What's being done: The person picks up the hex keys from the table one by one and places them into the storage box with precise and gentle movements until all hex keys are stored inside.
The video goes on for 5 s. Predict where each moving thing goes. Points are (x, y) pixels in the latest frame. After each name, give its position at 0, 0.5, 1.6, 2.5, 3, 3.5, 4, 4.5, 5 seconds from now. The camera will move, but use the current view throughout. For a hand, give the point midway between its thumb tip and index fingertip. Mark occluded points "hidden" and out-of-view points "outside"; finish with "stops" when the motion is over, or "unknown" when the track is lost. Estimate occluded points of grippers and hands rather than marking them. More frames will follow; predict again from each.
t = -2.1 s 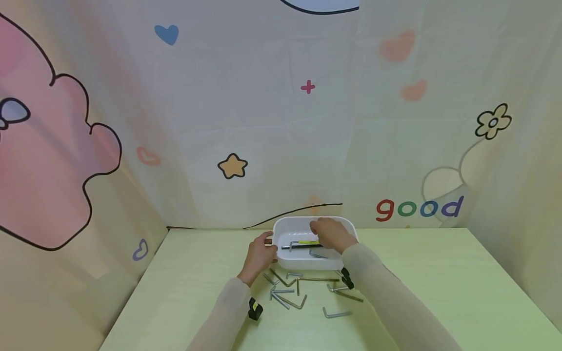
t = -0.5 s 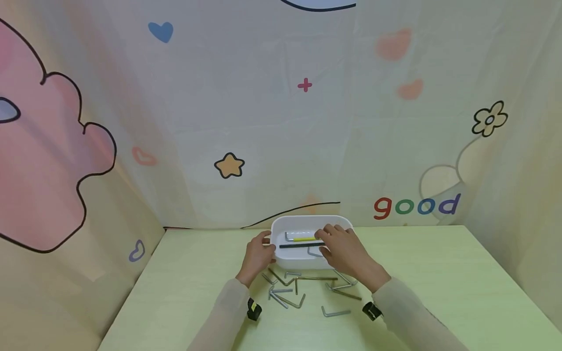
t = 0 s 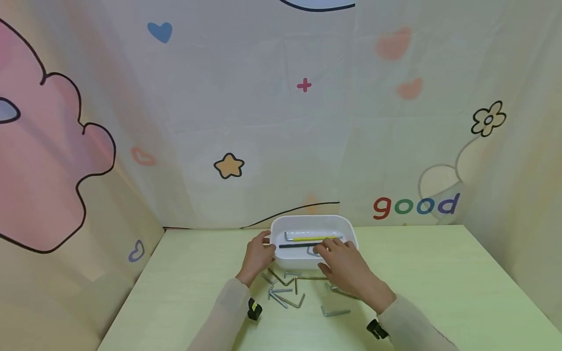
silver hex key: (333, 313) (333, 313) (333, 313) (328, 314) (328, 302) (325, 291) (324, 279) (322, 264) (317, 253)
right hand: (318, 254) (324, 271) (329, 303) (331, 303) (330, 292) (328, 283) (328, 272) (326, 260) (324, 250)

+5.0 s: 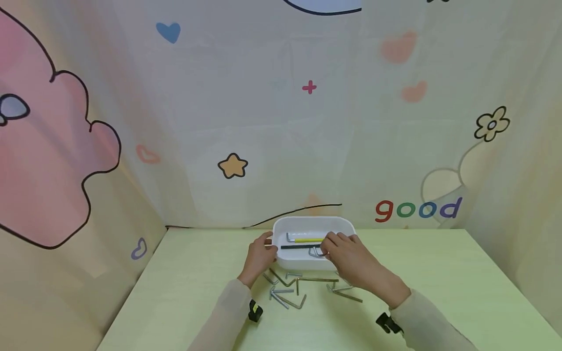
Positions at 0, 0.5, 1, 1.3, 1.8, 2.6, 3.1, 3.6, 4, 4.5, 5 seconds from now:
silver hex key: (320, 254) (318, 241) (316, 232) (314, 228) (312, 231) (313, 236) (317, 255) stops
right hand: (327, 251) (323, 240) (321, 231) (317, 229) (316, 230) (318, 233) (319, 233) (321, 236) (318, 240) (322, 249) (330, 265)

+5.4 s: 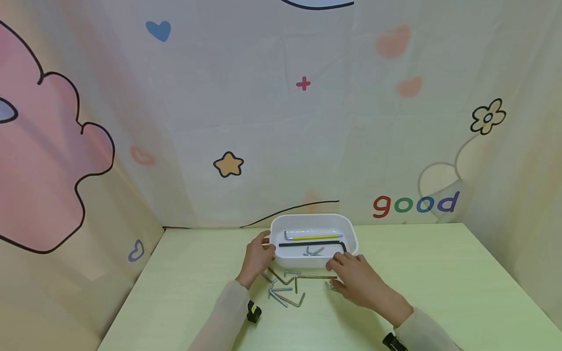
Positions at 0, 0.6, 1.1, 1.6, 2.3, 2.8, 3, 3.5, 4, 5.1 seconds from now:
small silver hex key: (329, 287) (329, 287) (329, 287) (335, 286) (335, 285) (334, 282) (333, 280) (330, 273) (327, 263) (319, 241)
right hand: (330, 271) (336, 278) (340, 281) (341, 281) (341, 277) (338, 275) (338, 273) (337, 266) (333, 258) (326, 240)

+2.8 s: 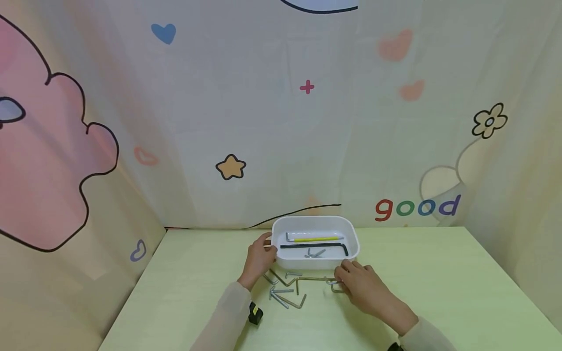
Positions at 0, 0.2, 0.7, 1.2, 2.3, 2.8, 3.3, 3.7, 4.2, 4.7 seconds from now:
small silver hex key: (334, 282) (333, 280) (330, 273) (327, 263) (319, 241) (317, 233) (315, 229) (312, 227) (312, 232) (313, 237)
right hand: (338, 276) (339, 274) (337, 268) (333, 259) (327, 241) (324, 233) (320, 229) (317, 227) (317, 230) (318, 233)

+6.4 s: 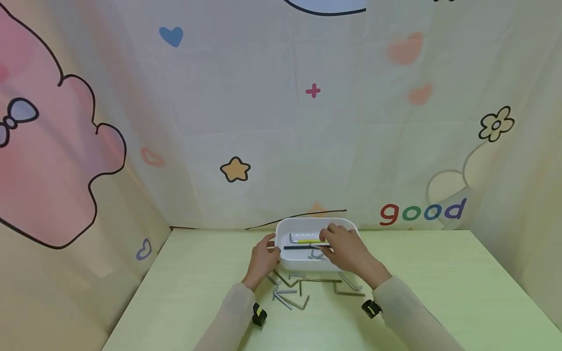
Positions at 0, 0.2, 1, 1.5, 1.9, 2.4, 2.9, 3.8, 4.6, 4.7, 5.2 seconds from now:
bronze-toned hex key: (349, 293) (349, 293) (349, 293) (349, 293) (349, 293) (349, 293) (345, 292) (343, 284) (342, 281) (341, 280) (339, 275)
right hand: (323, 242) (325, 246) (334, 265) (338, 277) (343, 281) (346, 282) (347, 284) (348, 283) (347, 277) (347, 275) (344, 269)

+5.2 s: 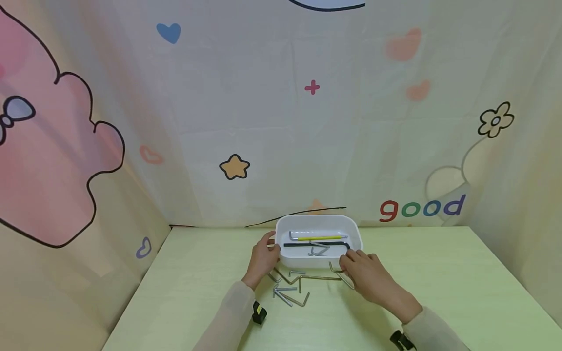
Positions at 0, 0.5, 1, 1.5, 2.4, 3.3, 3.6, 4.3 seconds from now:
bronze-toned hex key: (339, 271) (335, 263) (331, 253) (326, 241) (317, 236) (317, 239) (321, 251) (321, 251)
right hand: (344, 266) (341, 260) (337, 250) (333, 241) (322, 233) (322, 234) (322, 233) (330, 238)

